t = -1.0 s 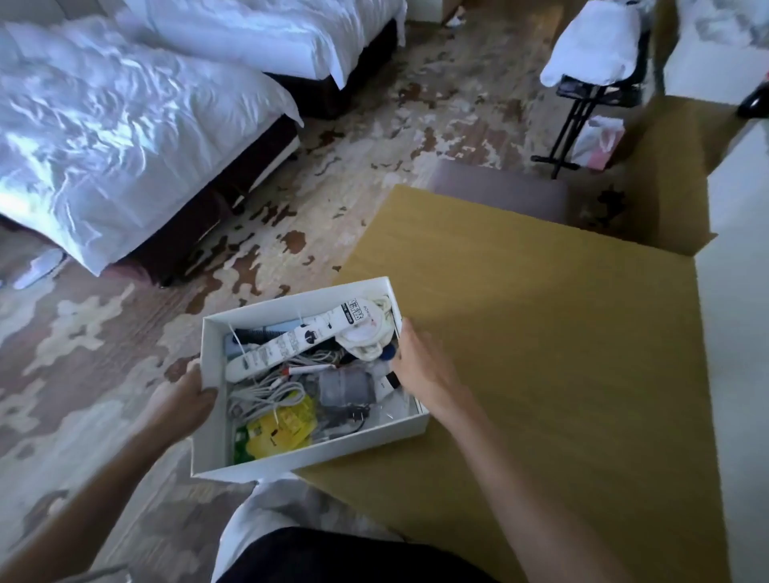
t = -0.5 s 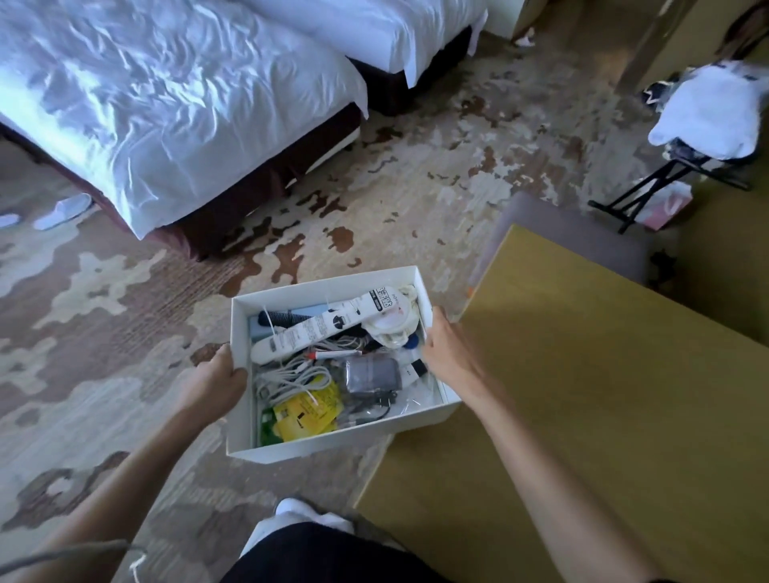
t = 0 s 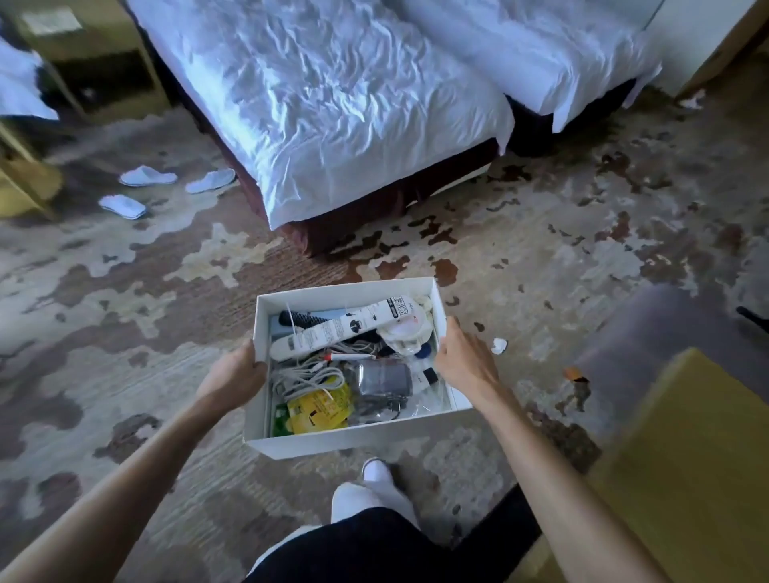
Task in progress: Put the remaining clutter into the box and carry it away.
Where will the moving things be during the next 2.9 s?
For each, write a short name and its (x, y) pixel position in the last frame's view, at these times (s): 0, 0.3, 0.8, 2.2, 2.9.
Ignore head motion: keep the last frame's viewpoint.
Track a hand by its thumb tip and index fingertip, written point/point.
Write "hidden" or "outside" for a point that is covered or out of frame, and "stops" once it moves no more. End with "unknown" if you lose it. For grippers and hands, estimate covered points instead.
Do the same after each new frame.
white open box filled with clutter: (354, 367) (255, 302) (9, 301) outside outside
left hand: (255, 363)/(255, 358) (156, 329)/(152, 328) outside outside outside
right hand: (447, 346)/(445, 335) (334, 260)/(328, 249) (84, 222)/(76, 223) outside outside

